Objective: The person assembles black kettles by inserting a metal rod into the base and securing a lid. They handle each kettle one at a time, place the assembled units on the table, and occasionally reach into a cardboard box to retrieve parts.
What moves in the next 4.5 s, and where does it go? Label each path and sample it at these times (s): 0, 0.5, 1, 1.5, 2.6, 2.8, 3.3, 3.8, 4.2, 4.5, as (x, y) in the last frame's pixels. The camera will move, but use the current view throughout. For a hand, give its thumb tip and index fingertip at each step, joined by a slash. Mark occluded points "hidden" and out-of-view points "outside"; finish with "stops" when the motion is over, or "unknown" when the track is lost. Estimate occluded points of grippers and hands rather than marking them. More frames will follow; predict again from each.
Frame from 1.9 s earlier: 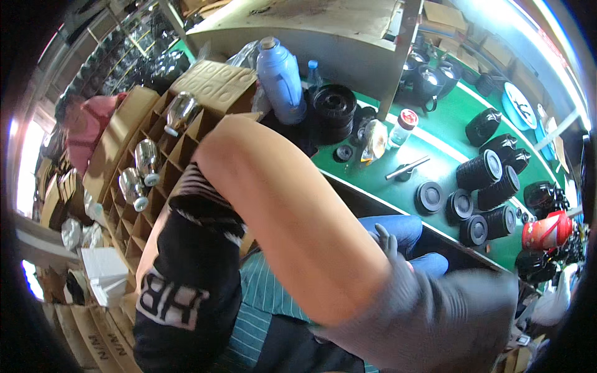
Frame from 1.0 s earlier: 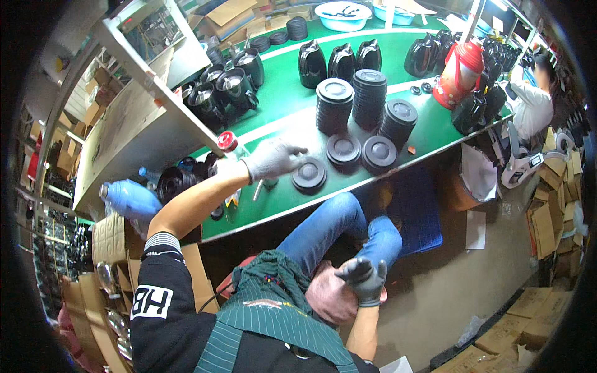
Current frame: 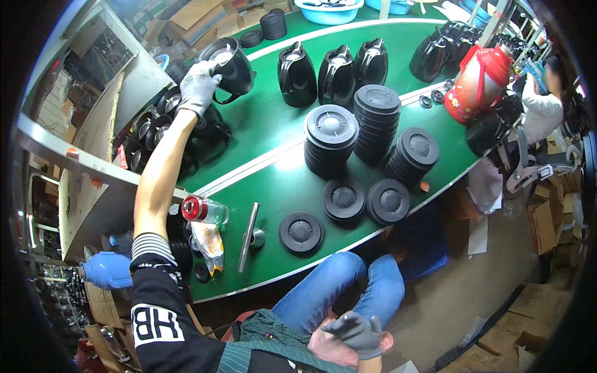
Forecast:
black kettle shell: (229, 70) (274, 296) (316, 335) (357, 311) (294, 309) (291, 309) (284, 316) (284, 321) (290, 331) (302, 340)
silver glass liner: (221, 58) (274, 282) (326, 298) (349, 303) hidden hidden hidden hidden hidden hidden
left hand: (218, 79)/(218, 67) (226, 290)/(231, 287) (243, 329)/(247, 319) (245, 332)/(252, 321) (283, 325)/(295, 313) (252, 299)/(273, 296) (254, 309)/(252, 290) (250, 313)/(248, 295) (252, 317)/(251, 300) (266, 331)/(265, 313)
right hand: (379, 319)/(346, 316) (324, 340)/(327, 331) (354, 353)/(364, 338) (392, 330)/(366, 316) (345, 315)/(331, 304) (344, 315)/(331, 304) (341, 318)/(333, 304) (340, 321)/(333, 306) (321, 342)/(333, 306) (341, 351)/(392, 317)

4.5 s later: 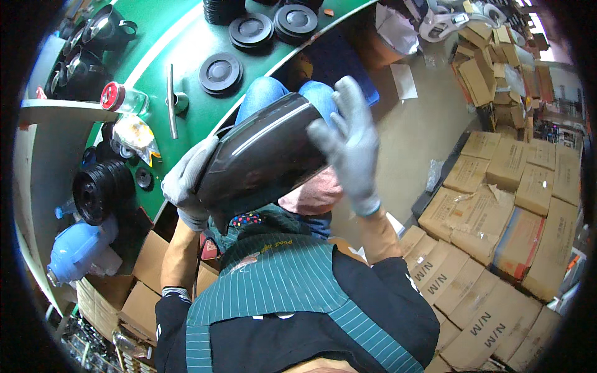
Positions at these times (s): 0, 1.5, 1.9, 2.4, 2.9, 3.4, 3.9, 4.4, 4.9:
black kettle shell: (264, 157) (265, 175) (249, 177) (213, 189) (241, 195) (346, 184) (460, 175) hidden hidden
silver glass liner: hidden hidden hidden hidden hidden hidden (361, 173) (387, 228) (382, 185)
left hand: (220, 164)/(210, 141) (230, 175)/(221, 150) (221, 179)/(214, 158) (186, 200)/(179, 185) (218, 256)/(184, 169) (347, 249)/(426, 173) (439, 189)/(507, 109) (527, 156)/(550, 136) (415, 99)/(414, 93)
right hand: (309, 131)/(343, 86) (334, 149)/(324, 135) (301, 166)/(296, 139) (249, 164)/(219, 155) (267, 194)/(252, 179) (326, 179)/(323, 161) (355, 179)/(359, 167) (390, 242)/(388, 217) (386, 195)/(380, 173)

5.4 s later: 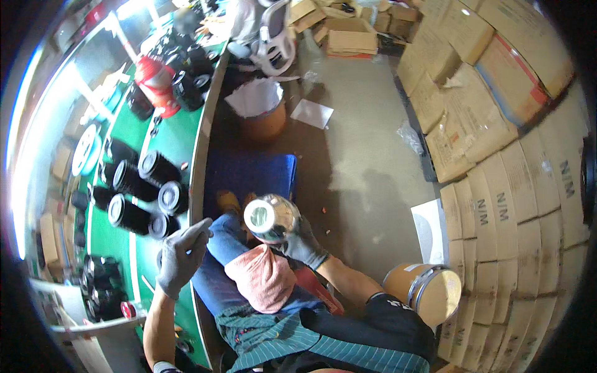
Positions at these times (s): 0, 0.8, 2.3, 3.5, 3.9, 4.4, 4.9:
silver glass liner: (271, 218) (162, 299) outside hidden hidden hidden hidden
black kettle shell: (103, 269) (103, 269) (103, 269) (103, 264) (114, 262) (206, 274) (198, 297)
left hand: (204, 235)/(207, 220) (177, 351)/(162, 351) outside (107, 274)/(101, 268) (127, 284)/(121, 279) (162, 323)/(150, 314) (179, 311)/(173, 294)
right hand: (271, 238)/(269, 211) (198, 284)/(184, 273) (201, 317)/(198, 318) (199, 262)/(191, 255) (141, 280)/(116, 266) (234, 281)/(230, 263) (233, 301)/(225, 280)

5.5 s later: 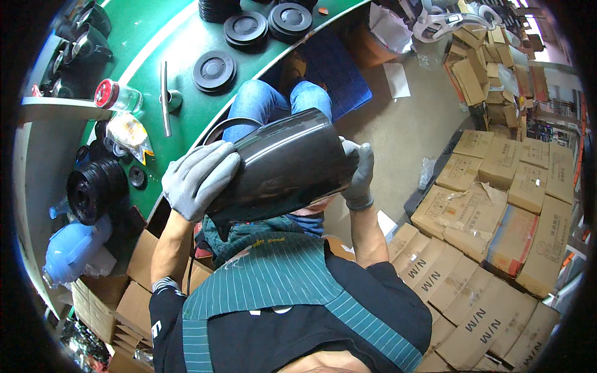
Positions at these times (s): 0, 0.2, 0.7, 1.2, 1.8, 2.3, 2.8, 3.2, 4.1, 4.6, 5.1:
black kettle shell: (280, 170) (237, 150) (209, 129) (236, 141) (265, 166) (260, 178) (267, 169) (272, 175) (259, 195) (250, 178) (250, 179)
round black base lid: (291, 19) (291, 19) (286, 19) (281, 129) (323, 160) (325, 171) (324, 154) (330, 158) (303, 199) (315, 171) (321, 166)
left hand: (228, 176)/(235, 154) (213, 159)/(213, 138) (187, 150)/(208, 141) (192, 140)/(224, 137) (190, 132)/(232, 137) (235, 186)/(240, 160) (236, 166)/(236, 155) (242, 174)/(245, 161) (238, 187)/(249, 164) (219, 159)/(224, 136) (212, 156)/(215, 132)
right hand: (368, 143)/(335, 156) (325, 127)/(304, 137) (272, 30)/(291, 2) (276, 189)/(267, 96) (312, 170)/(327, 116) (341, 192)/(335, 132) (301, 176)/(330, 130) (337, 150)/(338, 138) (305, 247)/(297, 154) (312, 194)/(319, 130) (321, 157)/(310, 113)

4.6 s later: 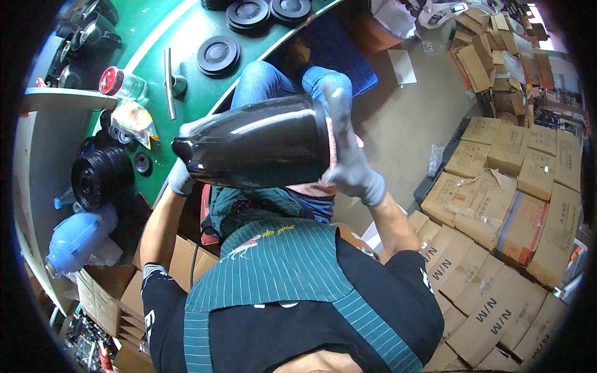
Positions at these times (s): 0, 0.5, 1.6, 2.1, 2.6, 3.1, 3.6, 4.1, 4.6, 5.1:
black kettle shell: (254, 145) (254, 137) (286, 119) (274, 140) (279, 162) stops
round black base lid: (321, 140) (326, 123) (349, 90) (273, 127) (277, 155) stops
metal T-handle wrench: (172, 84) (172, 84) (172, 84) (171, 79) (280, 109) (283, 133) (308, 140) (284, 140) (285, 127) (275, 147)
left hand: (224, 135)/(228, 113) (216, 131)/(219, 108) (248, 128)/(235, 100) (177, 91)/(160, 77) (270, 128)/(277, 88) (253, 100)/(258, 78) (360, 122)/(368, 116) (289, 155)/(277, 151) (293, 141)/(277, 137) (273, 132)/(258, 137)
right hand: (319, 164)/(323, 100) (326, 123)/(314, 82) (362, 97)/(337, 65) (279, 149)/(270, 94) (306, 65)/(282, 60) (325, 142)/(304, 142) (253, 200)/(247, 192) (311, 61)/(268, 64) (286, 116)/(282, 116) (286, 137)/(302, 145)

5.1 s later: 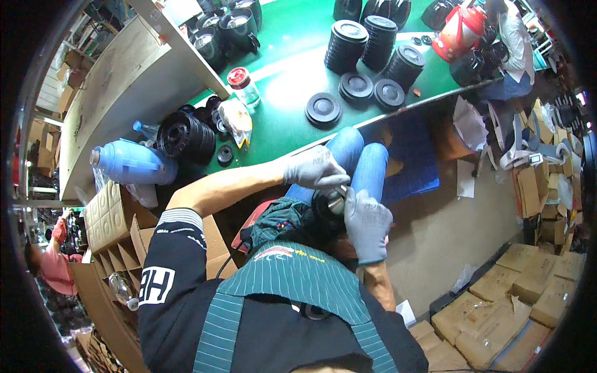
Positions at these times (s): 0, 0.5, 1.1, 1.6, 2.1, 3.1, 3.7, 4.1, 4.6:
black kettle shell: (326, 214) (326, 214) (367, 183) (367, 153) (304, 39) (324, 15) stops
round black base lid: (329, 205) (329, 205) (387, 169) hidden hidden hidden hidden hidden hidden
metal T-handle wrench: (340, 194) (324, 119) (281, 112) stops
black kettle shell: (248, 11) (248, 11) (248, 11) (248, 11) (248, 11) (250, 15) outside (322, 51) (355, 146)
left hand: (344, 183)/(331, 182) (308, 140)/(307, 131) (280, 145)/(271, 120) (343, 175)/(353, 157) (291, 52)/(277, 39) (255, 7)/(250, 3) outside (292, 61)/(302, 47) (285, 134)/(286, 106)
right hand: (351, 192)/(359, 204) (332, 217)/(370, 184) (367, 194)/(396, 174) (400, 164)/(389, 154) (399, 175)/(376, 167) (399, 175)/(372, 165) (396, 164)/(371, 154) (354, 119)/(363, 77) (369, 183)/(390, 165)

